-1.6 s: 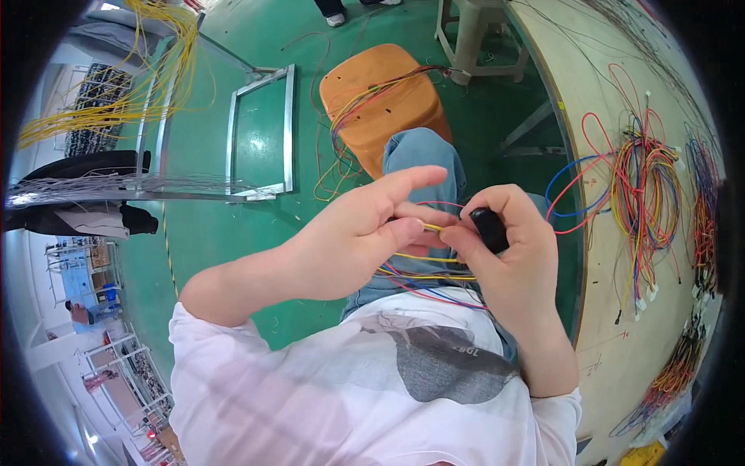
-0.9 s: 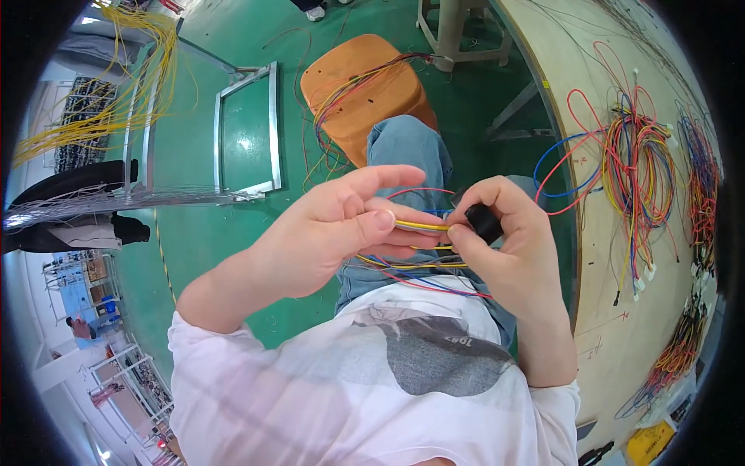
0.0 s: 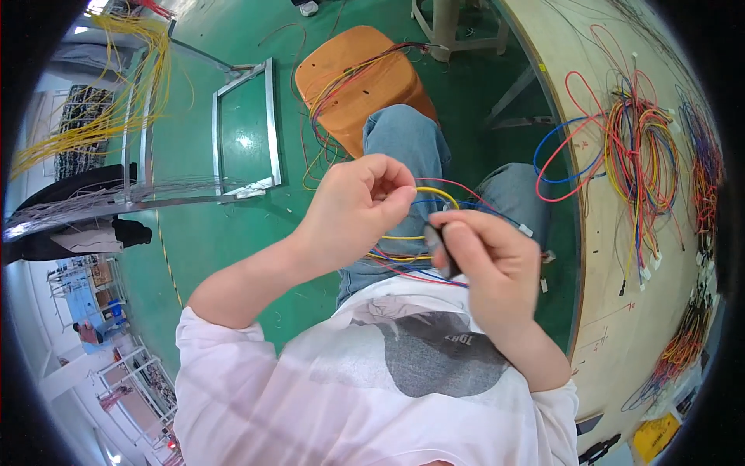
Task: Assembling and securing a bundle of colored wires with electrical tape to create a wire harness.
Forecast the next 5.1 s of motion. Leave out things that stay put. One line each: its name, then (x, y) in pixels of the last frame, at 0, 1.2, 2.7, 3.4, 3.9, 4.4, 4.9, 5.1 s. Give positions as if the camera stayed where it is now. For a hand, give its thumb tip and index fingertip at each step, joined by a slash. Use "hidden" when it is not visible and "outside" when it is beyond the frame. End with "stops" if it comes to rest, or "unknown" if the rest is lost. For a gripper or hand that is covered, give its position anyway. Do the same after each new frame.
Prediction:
black electrical tape roll: (442, 249) (401, 230) (493, 264) hidden hidden (638, 297) stops
multicolored wire harness with white connectors: (413, 239) (413, 246) (426, 226) (449, 232) (442, 242) (474, 258) (460, 242) (468, 247)
left hand: (411, 194)/(408, 193) (399, 203)/(390, 209) (485, 231)/(483, 241) (455, 286)/(443, 295) (349, 190)/(357, 181) (495, 184)/(519, 183) (471, 199)/(473, 213) (461, 236)/(454, 235)
right hand: (459, 227)/(442, 219) (429, 230)/(434, 231) (490, 275)/(495, 245) (459, 308)/(460, 304) (639, 287)/(650, 275) (494, 256)/(505, 223) (473, 251)/(463, 245) (523, 291)/(532, 280)

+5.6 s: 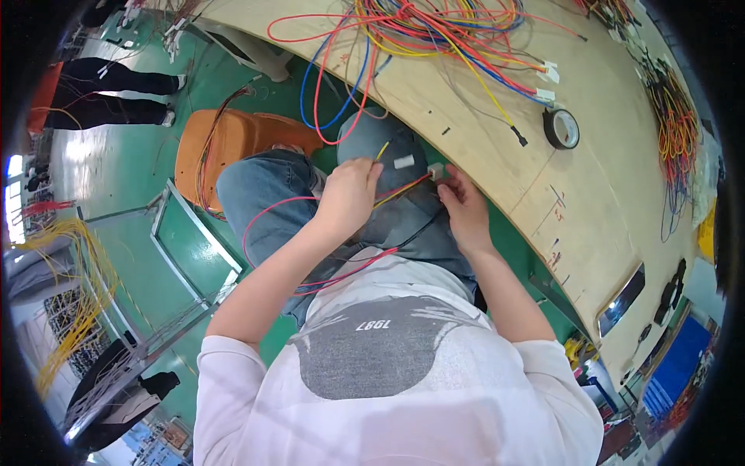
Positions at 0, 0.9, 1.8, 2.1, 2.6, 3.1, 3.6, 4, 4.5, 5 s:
multicolored wire harness with white connectors: (355, 227) (264, 251) (147, 352) (162, 275) (76, 309) (105, 324) (108, 297) (129, 323) (128, 349) (134, 332)
left hand: (382, 170)/(374, 172) (271, 243)/(294, 255) (116, 377)/(121, 378) (225, 293)/(229, 299) (133, 342)/(162, 338) (102, 379)/(110, 388) (101, 343)/(105, 334) (120, 303)/(137, 314) (123, 373)/(136, 381) (119, 324)/(130, 323)
right hand: (442, 188)/(447, 169) (309, 119)/(317, 81) (171, 335)/(186, 334) (103, 320)/(106, 318) (31, 314)/(36, 305) (137, 254)/(168, 242) (189, 206)/(204, 197) (144, 329)/(149, 303) (152, 213)/(180, 198) (170, 262)/(182, 246)

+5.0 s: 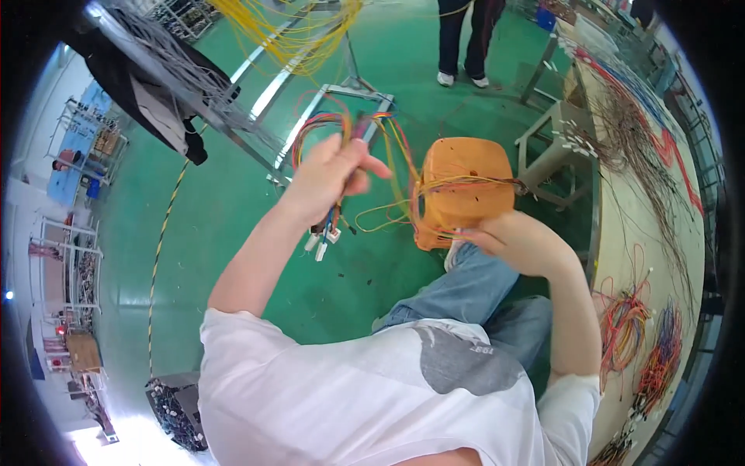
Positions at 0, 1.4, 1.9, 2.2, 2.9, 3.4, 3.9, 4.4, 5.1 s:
multicolored wire harness with white connectors: (355, 163) (404, 216) (299, 167) (404, 177) (480, 276) (482, 214) (512, 210) (538, 198) (532, 193)
left hand: (363, 139)/(367, 157) (415, 186)/(409, 207) (297, 126)/(309, 135) (426, 142)/(425, 154) (473, 314)/(476, 291) (521, 199)/(506, 198) (543, 215)/(528, 204) (556, 227)/(551, 204) (565, 249)/(577, 228)
right hand: (484, 242)/(492, 247) (495, 180)/(508, 189) (512, 215)/(515, 218) (436, 170)/(441, 175) (504, 244)/(512, 259) (592, 236)/(588, 230) (543, 309)/(552, 302) (563, 235)/(568, 234) (584, 229)/(590, 208)

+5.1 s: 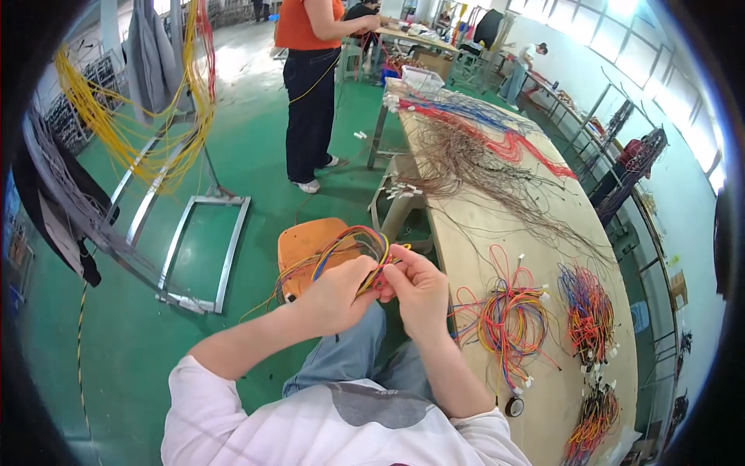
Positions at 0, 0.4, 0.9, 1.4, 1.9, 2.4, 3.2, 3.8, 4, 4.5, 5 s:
multicolored wire harness with white connectors: (355, 256) (375, 289) (373, 289) (404, 330) (379, 360) (427, 328) (516, 326) stops
multicolored wire harness with white connectors: (297, 268) (297, 268) (297, 268) (297, 268) (297, 268) (297, 268) (297, 268) (318, 273) (330, 288) (372, 355) (384, 309)
left hand: (375, 292)/(377, 271) (387, 311)/(373, 284) (379, 302)/(360, 292) (396, 305)/(390, 321) (373, 393)/(350, 400) (467, 322)/(482, 311) (304, 297)/(301, 294) (341, 258)/(339, 259) (334, 289)/(333, 288) (393, 362)/(390, 373) (389, 333)/(395, 343)
right hand: (388, 268)/(391, 248) (391, 279)/(398, 273) (410, 266)/(419, 266) (446, 244)/(445, 257) (467, 390)/(461, 394) (511, 341)/(504, 325) (611, 418)/(621, 412) (571, 364)/(583, 350) (425, 338)/(423, 329) (413, 319)/(415, 313) (509, 286)/(467, 263)

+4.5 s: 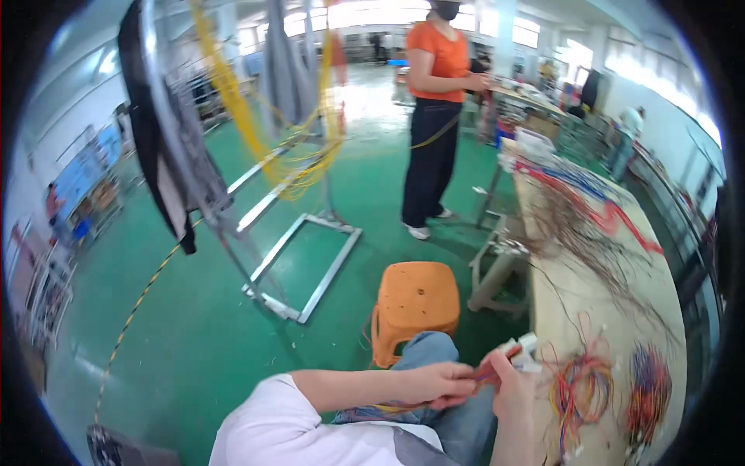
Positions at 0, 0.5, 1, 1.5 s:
multicolored wire harness with white connectors: (448, 387) (468, 341) (465, 331) (412, 380)
left hand: (473, 389)/(466, 400) (487, 348)/(487, 362) (484, 330)/(490, 348) (437, 381)/(426, 391)
right hand: (502, 354)/(504, 349) (594, 323)/(563, 299) (532, 331)/(545, 312) (457, 402)/(462, 395)

